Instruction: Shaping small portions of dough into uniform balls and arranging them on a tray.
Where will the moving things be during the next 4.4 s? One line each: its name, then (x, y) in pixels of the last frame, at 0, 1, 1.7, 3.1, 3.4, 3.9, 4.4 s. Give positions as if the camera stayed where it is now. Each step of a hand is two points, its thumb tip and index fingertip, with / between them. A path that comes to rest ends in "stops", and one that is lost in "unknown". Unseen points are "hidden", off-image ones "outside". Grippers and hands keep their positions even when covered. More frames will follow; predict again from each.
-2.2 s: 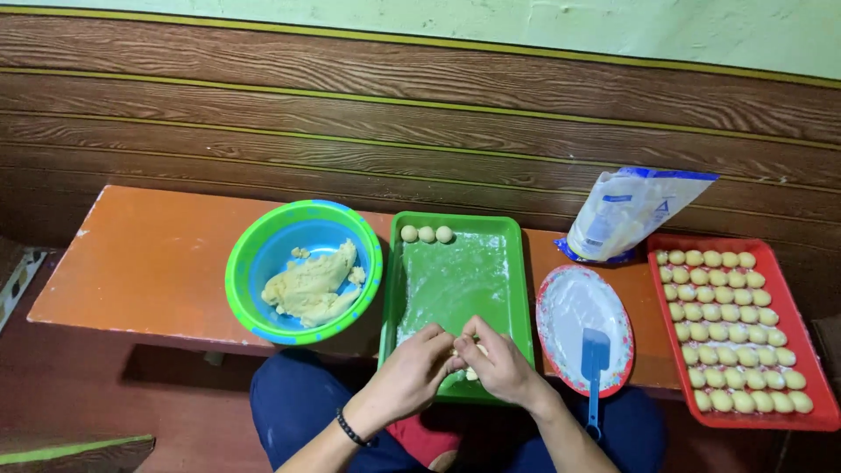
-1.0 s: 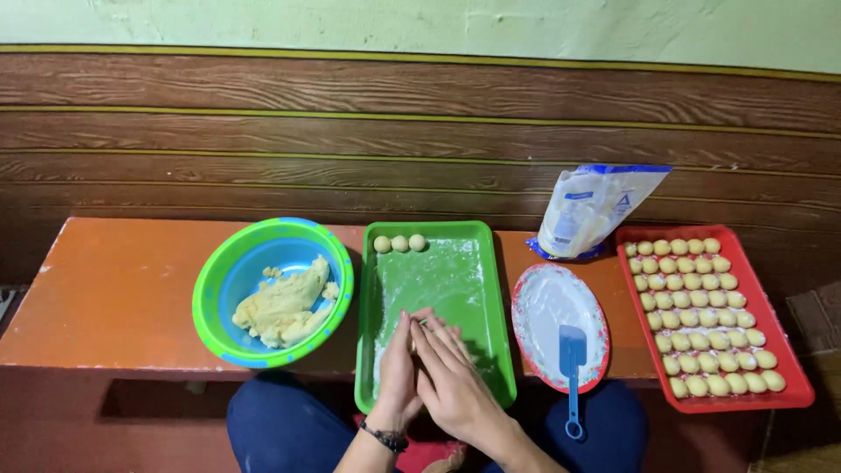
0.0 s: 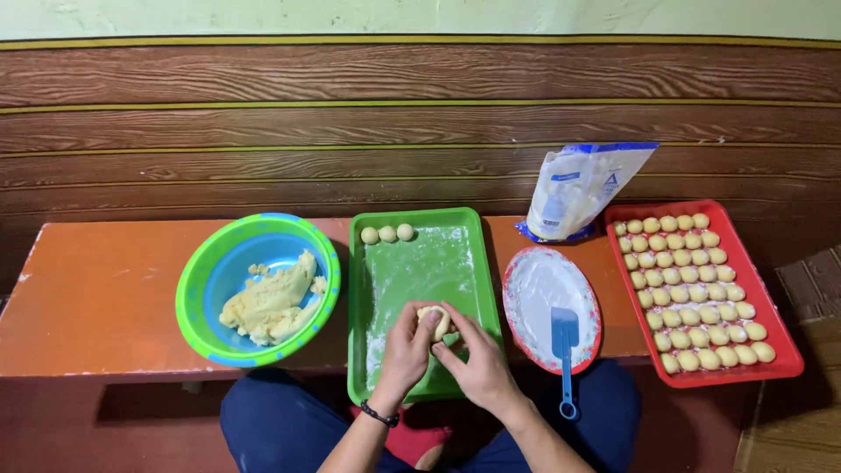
small pale yellow dough portion: (434, 322) (329, 368) (306, 371) (476, 384) (482, 388) (430, 346) (402, 335)
left hand: (433, 315)/(439, 310) (320, 351)/(330, 347) (283, 339)/(292, 382) (271, 265)/(258, 266) (259, 264)/(255, 266) (292, 296)/(291, 291) (331, 347)/(329, 342)
right hand: (437, 348)/(443, 306) (364, 290)/(357, 271) (303, 306)/(290, 285) (477, 361)/(465, 374) (483, 370)/(474, 383) (429, 342)/(413, 337) (376, 334)/(376, 322)

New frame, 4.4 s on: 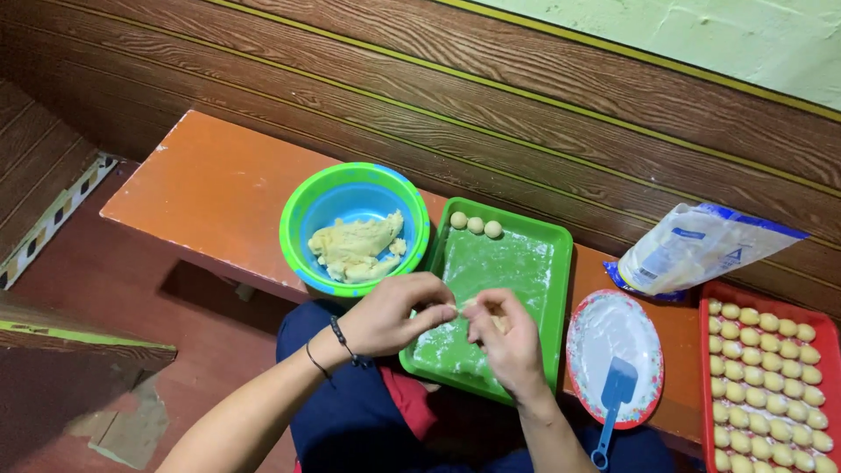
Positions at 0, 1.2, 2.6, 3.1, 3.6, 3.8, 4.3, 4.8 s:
small pale yellow dough portion: (497, 323) (551, 365) (482, 343) (484, 392) (514, 339) (524, 322) (525, 340) (512, 327)
left hand: (445, 309)/(443, 304) (544, 370)/(551, 350) (478, 298)/(495, 325) (484, 344)/(522, 335) (457, 355)/(496, 322) (502, 316)/(528, 310) (530, 330)/(528, 318) (506, 328)/(503, 319)
right hand: (474, 313)/(473, 302) (582, 315)/(552, 269) (552, 349)/(548, 327) (484, 392)/(470, 325) (443, 428)/(438, 359) (555, 315)/(555, 270) (592, 283)/(576, 264) (527, 328)/(521, 314)

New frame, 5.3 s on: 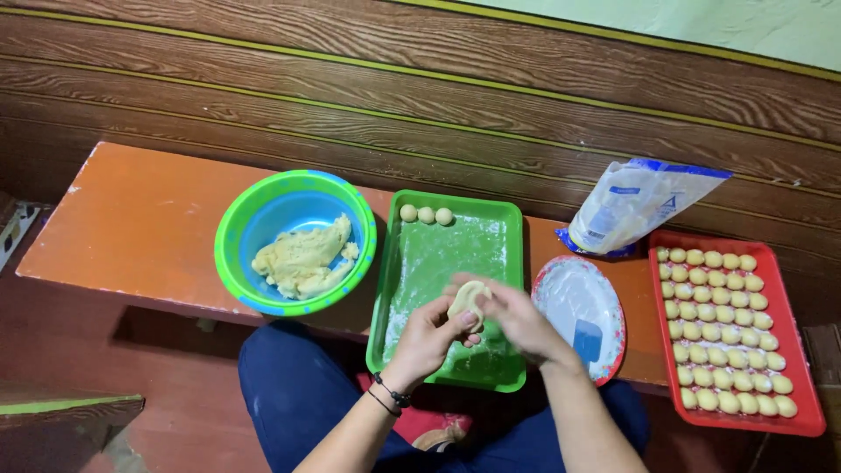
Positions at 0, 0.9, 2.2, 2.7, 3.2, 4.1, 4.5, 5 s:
small pale yellow dough portion: (469, 304) (449, 304) (465, 309) (472, 304) (469, 302) (464, 290) (459, 298) (461, 285)
left hand: (472, 315)/(474, 316) (451, 298)/(463, 305) (467, 316)/(471, 316) (470, 312)/(478, 315) (466, 312)/(474, 304) (462, 339)/(461, 298) (454, 333)/(459, 298) (456, 323)/(459, 293)
right hand: (472, 295)/(459, 282) (463, 332)/(440, 283) (473, 316)/(467, 298) (478, 297)/(463, 284) (473, 302)/(465, 274) (466, 281)/(471, 276) (455, 258)/(459, 283) (463, 242)/(462, 265)

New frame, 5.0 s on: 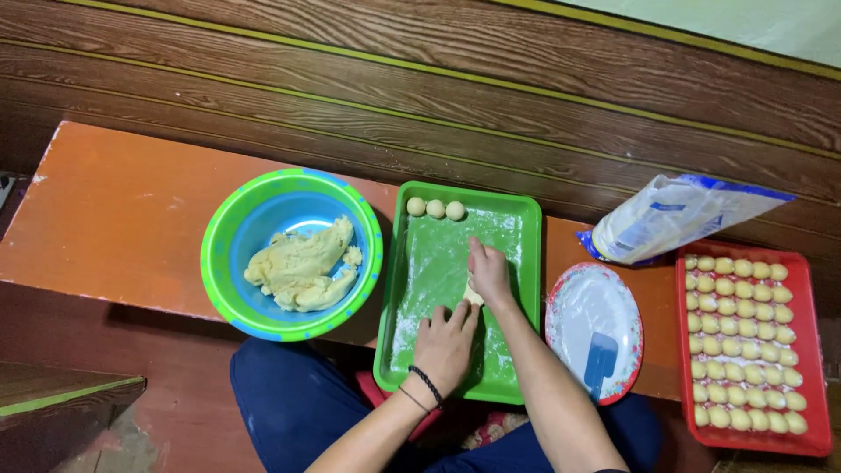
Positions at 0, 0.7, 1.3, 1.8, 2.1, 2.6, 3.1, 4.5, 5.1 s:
left hand: (468, 336)/(472, 304) (476, 307)/(474, 303) (467, 294)/(464, 288) (471, 308)/(469, 294) (472, 298)/(463, 289) (470, 294)/(477, 285) (476, 287)/(471, 277) (471, 308)/(471, 303) (463, 291)/(466, 284)
right hand: (476, 243)/(475, 269) (483, 321)/(483, 294) (478, 305)/(485, 302) (484, 320)/(482, 293) (480, 305)/(478, 292) (479, 308)/(485, 282) (479, 291)/(480, 278) (490, 305)/(488, 284) (480, 299)/(476, 283)

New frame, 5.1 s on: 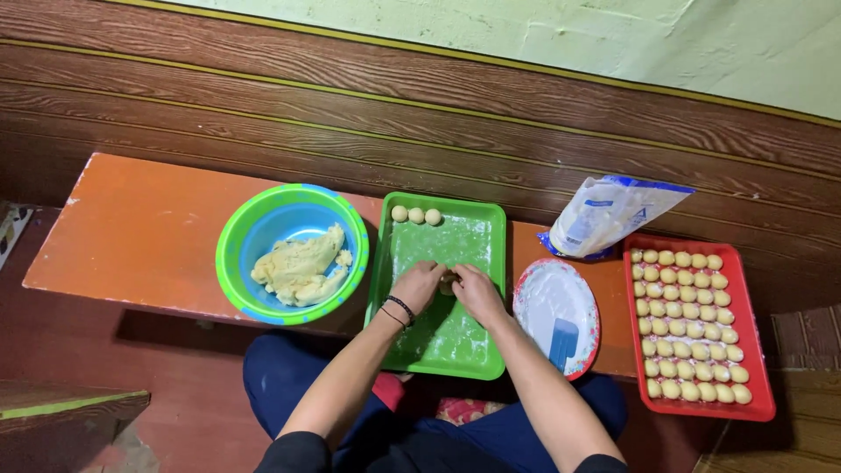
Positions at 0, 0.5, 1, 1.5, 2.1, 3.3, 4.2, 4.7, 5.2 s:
small pale yellow dough portion: (448, 280) (449, 304) (454, 290) (449, 283) (459, 278) (456, 288) (453, 302) (448, 289) (439, 293)
left hand: (439, 280)/(442, 274) (432, 326)/(445, 302) (441, 292)/(443, 286) (443, 287)/(437, 284) (453, 317)/(454, 279) (453, 293)/(444, 286) (441, 326)/(448, 316) (462, 282)/(458, 283) (460, 293)/(461, 287)
right hand: (455, 287)/(450, 273) (471, 334)/(455, 300) (463, 297)/(466, 275) (453, 291)/(452, 280) (458, 286)/(462, 280) (462, 332)/(458, 298) (467, 320)/(462, 294) (443, 302)/(450, 279) (469, 296)/(473, 267)

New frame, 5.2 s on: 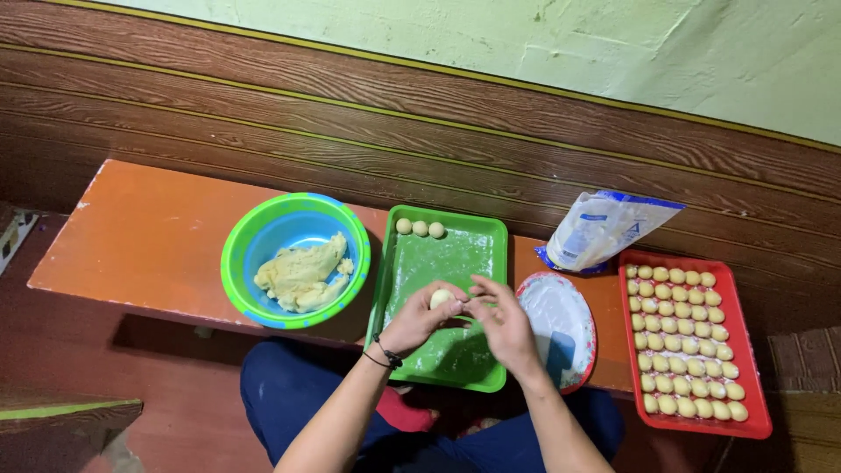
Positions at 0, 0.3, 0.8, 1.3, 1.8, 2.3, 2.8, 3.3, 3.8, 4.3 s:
small pale yellow dough portion: (442, 301) (428, 310) (435, 335) hidden hidden hidden hidden hidden hidden hidden
left hand: (462, 301)/(463, 296) (419, 265)/(420, 309) (442, 310)/(452, 269) (439, 305)/(466, 284) (426, 299)/(477, 300) (388, 300)/(470, 288) (422, 310)/(466, 301) (412, 306)/(473, 295) (449, 327)/(475, 305) (441, 325)/(455, 286)
right hand: (471, 304)/(474, 276) (492, 284)/(492, 264) (425, 323)/(431, 266) (413, 383)/(418, 287) (427, 342)/(426, 287) (403, 370)/(395, 315) (418, 355)/(414, 298) (412, 370)/(413, 302) (408, 367)/(404, 343) (412, 356)/(408, 328)

